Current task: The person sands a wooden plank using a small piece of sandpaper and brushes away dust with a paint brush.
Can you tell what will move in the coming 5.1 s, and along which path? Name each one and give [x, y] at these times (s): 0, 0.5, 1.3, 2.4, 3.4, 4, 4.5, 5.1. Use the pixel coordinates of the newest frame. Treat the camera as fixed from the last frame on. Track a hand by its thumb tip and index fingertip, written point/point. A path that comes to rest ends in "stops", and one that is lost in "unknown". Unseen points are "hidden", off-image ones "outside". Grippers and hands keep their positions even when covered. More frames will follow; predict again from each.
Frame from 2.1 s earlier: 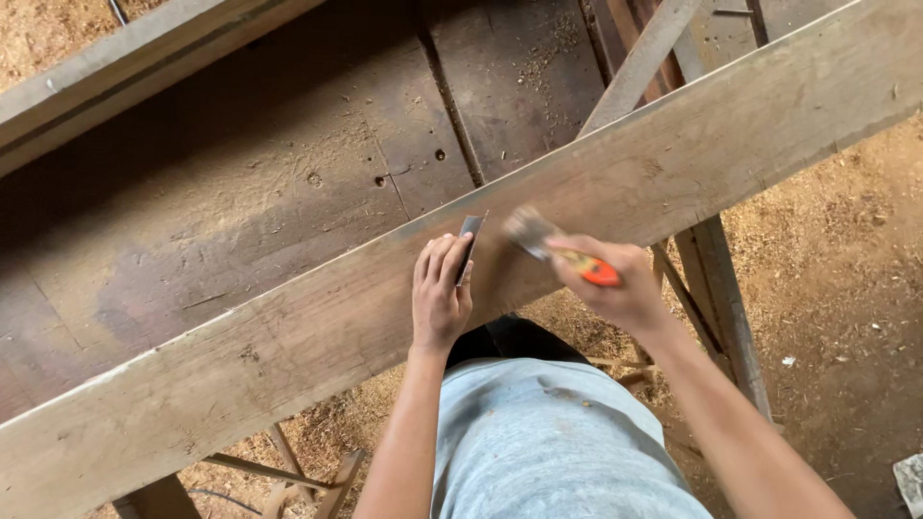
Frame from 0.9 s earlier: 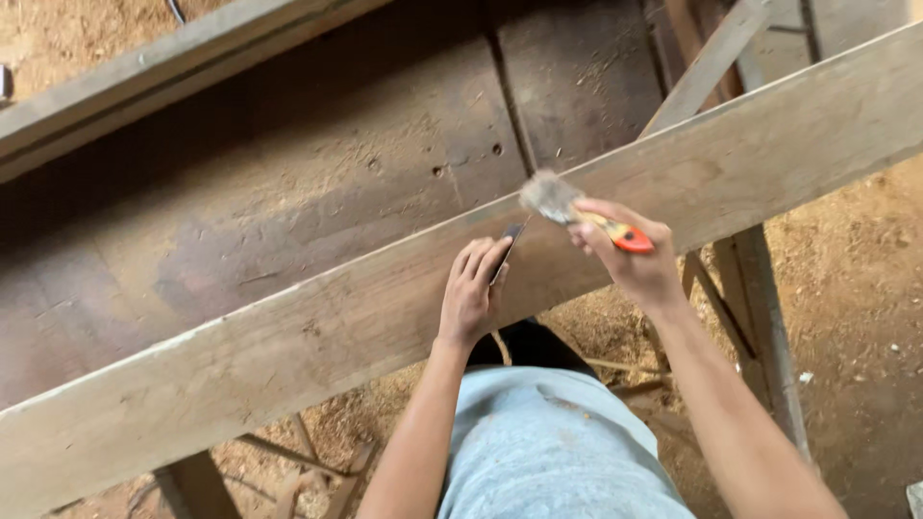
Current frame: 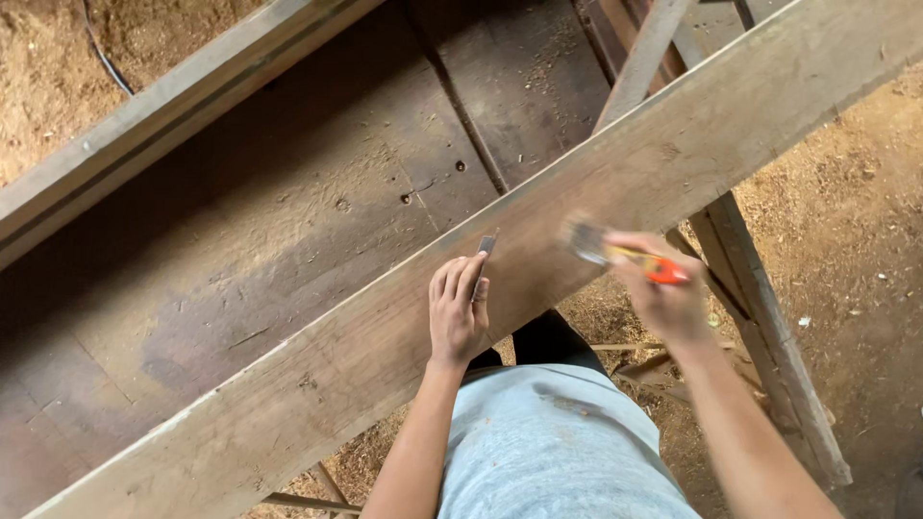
paint brush with orange-tipped handle: [620, 254] [601, 244] [743, 250] [527, 219] [456, 279] [450, 284] stops
small dark piece of sandpaper: [482, 264] [513, 241] [538, 224] hidden [595, 226] [615, 147] [623, 137] [605, 158]
left hand: [486, 276]/[481, 252] [513, 259]/[509, 235] [543, 236]/[538, 215] [521, 248]/[514, 223] [506, 290]/[500, 265] [589, 191]/[587, 175] [580, 196]/[580, 172] [578, 197]/[578, 173]
right hand: [617, 257]/[608, 241] [599, 255]/[592, 237] [711, 245]/[696, 247] [552, 285]/[531, 255] [598, 235]/[618, 194] [614, 175]/[629, 147] [601, 169]/[612, 166] [598, 164]/[602, 155]

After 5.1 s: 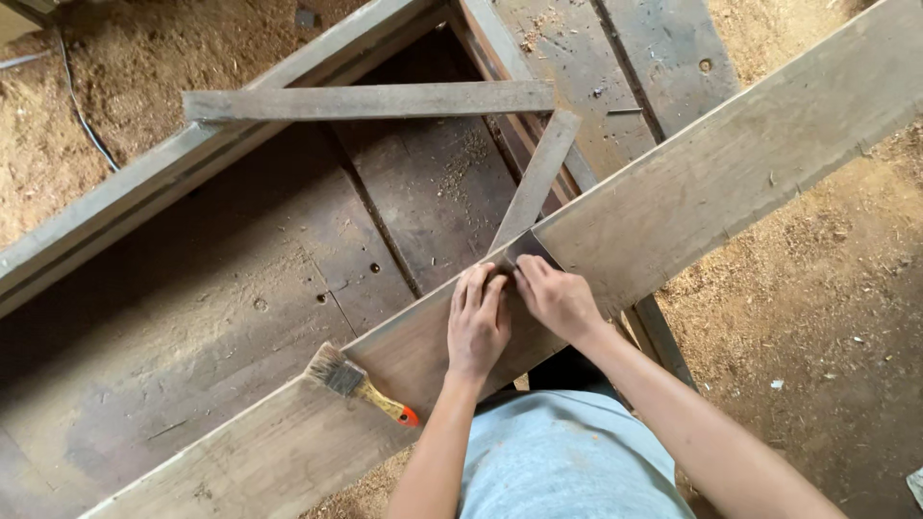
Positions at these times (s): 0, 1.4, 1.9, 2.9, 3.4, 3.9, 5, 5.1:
small dark piece of sandpaper: [528, 255] [528, 250] [531, 251] [553, 227] [562, 220] [551, 232] [564, 224] [536, 249]
right hand: [520, 261]/[525, 251] [522, 268]/[524, 253] [529, 266]/[525, 249] [536, 257]/[536, 244] [541, 249]/[541, 238] [538, 258]/[539, 245] [544, 256]/[545, 245] [537, 265]/[537, 252]

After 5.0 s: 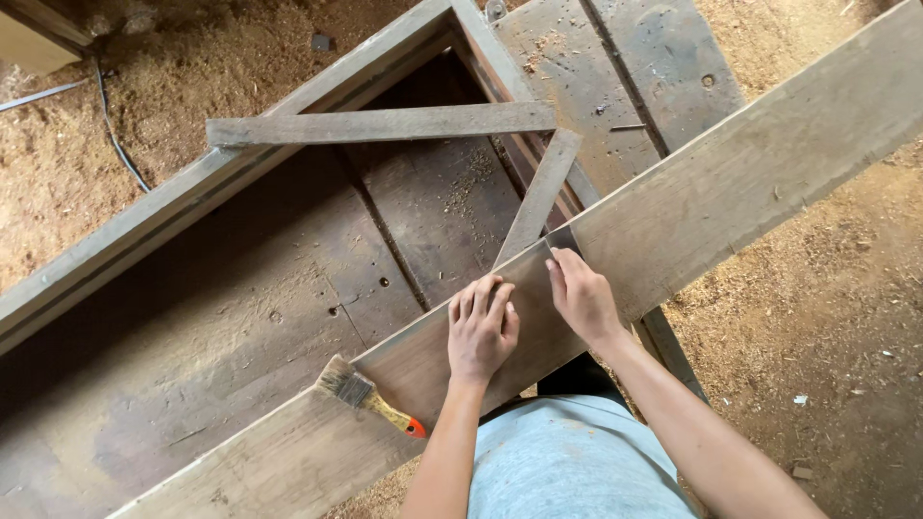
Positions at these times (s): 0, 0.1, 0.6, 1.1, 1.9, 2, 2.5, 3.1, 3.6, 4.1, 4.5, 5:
small dark piece of sandpaper: [562, 241] [535, 266] [560, 244] [569, 237] [537, 271] [572, 239] [546, 270] [549, 270] [571, 251] [586, 238] [561, 268] [596, 245]
left hand: [508, 306]/[507, 284] [508, 308]/[507, 285] [508, 306]/[507, 285] [505, 305]/[505, 284] [505, 306]/[504, 282] [505, 305]/[504, 282] [505, 306]/[503, 282] [517, 300]/[518, 271] [520, 305]/[524, 275] [516, 301]/[525, 269] [527, 297]/[533, 266] [528, 300]/[535, 267]
right hand: [543, 273]/[544, 262] [536, 281]/[537, 269] [545, 274]/[544, 263] [553, 266]/[554, 257] [542, 280]/[539, 272] [556, 266]/[553, 262] [547, 281]/[546, 275] [548, 283]/[548, 272] [563, 275]/[564, 271] [566, 269]/[564, 263] [563, 282]/[564, 271] [577, 270]/[576, 265]

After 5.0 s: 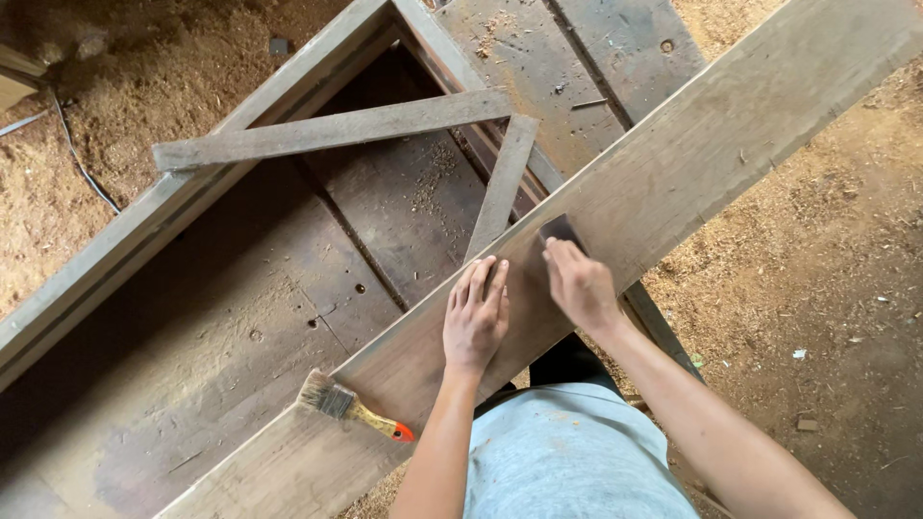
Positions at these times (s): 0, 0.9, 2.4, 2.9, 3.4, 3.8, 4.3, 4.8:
small dark piece of sandpaper: [560, 235] [544, 246] [554, 231] [563, 229] [549, 242] [577, 232] [554, 249] [546, 269]
right hand: [544, 262]/[542, 257] [532, 255]/[545, 261] [536, 253]/[539, 251] [542, 247]/[548, 252] [541, 255]/[544, 254] [545, 253]/[548, 256] [547, 264]/[548, 265] [546, 278]/[553, 279]

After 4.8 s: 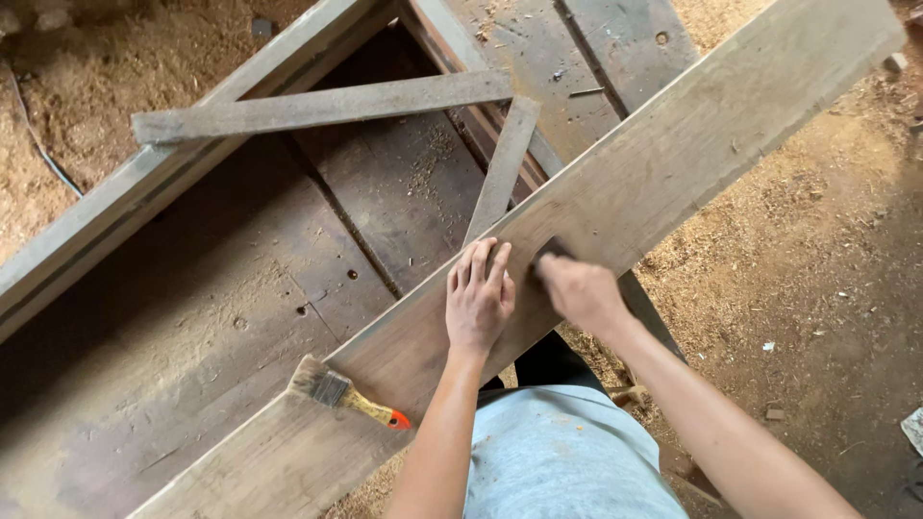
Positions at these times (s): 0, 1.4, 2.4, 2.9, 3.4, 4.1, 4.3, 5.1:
small dark piece of sandpaper: [551, 254] [582, 260] [631, 223] [595, 233] [583, 204] [556, 194] [539, 205] [561, 176]
left hand: [504, 277]/[505, 245] [538, 267]/[537, 236] [545, 263]/[540, 236] [546, 254]/[543, 235] [543, 256]/[540, 236] [536, 257]/[530, 234] [529, 262]/[523, 239] [519, 264]/[515, 242]
right hand: [552, 263]/[558, 264] [574, 278]/[577, 279] [603, 250]/[606, 255] [589, 240]/[589, 240] [571, 221]/[577, 222] [550, 208]/[552, 207] [536, 213]/[541, 215] [534, 197]/[542, 205]

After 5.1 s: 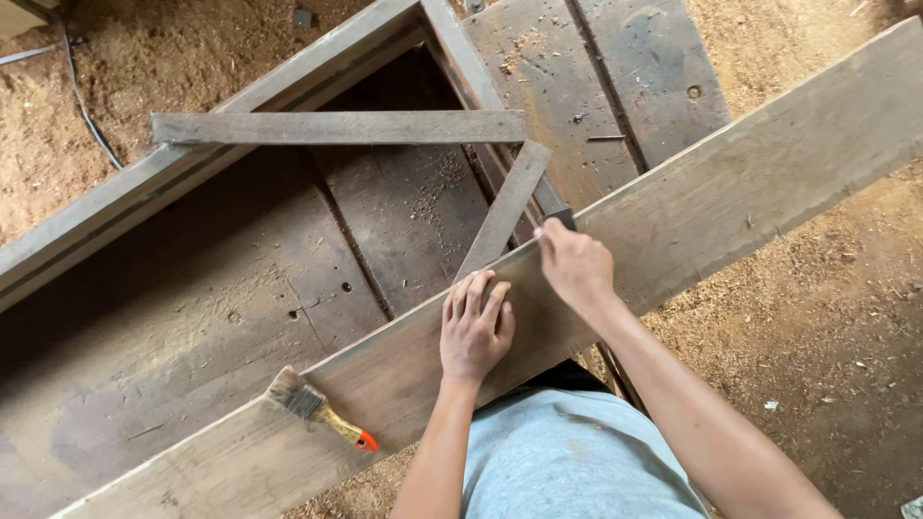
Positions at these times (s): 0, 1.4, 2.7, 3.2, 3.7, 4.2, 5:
small dark piece of sandpaper: [560, 223] [539, 255] [565, 250] [528, 277] [564, 250] [547, 263] [552, 256]
right hand: [529, 241]/[537, 249] [539, 273]/[542, 272] [550, 286]/[542, 274] [536, 299]/[523, 288] [545, 283]/[537, 265] [542, 287]/[534, 275] [548, 278]/[540, 261]

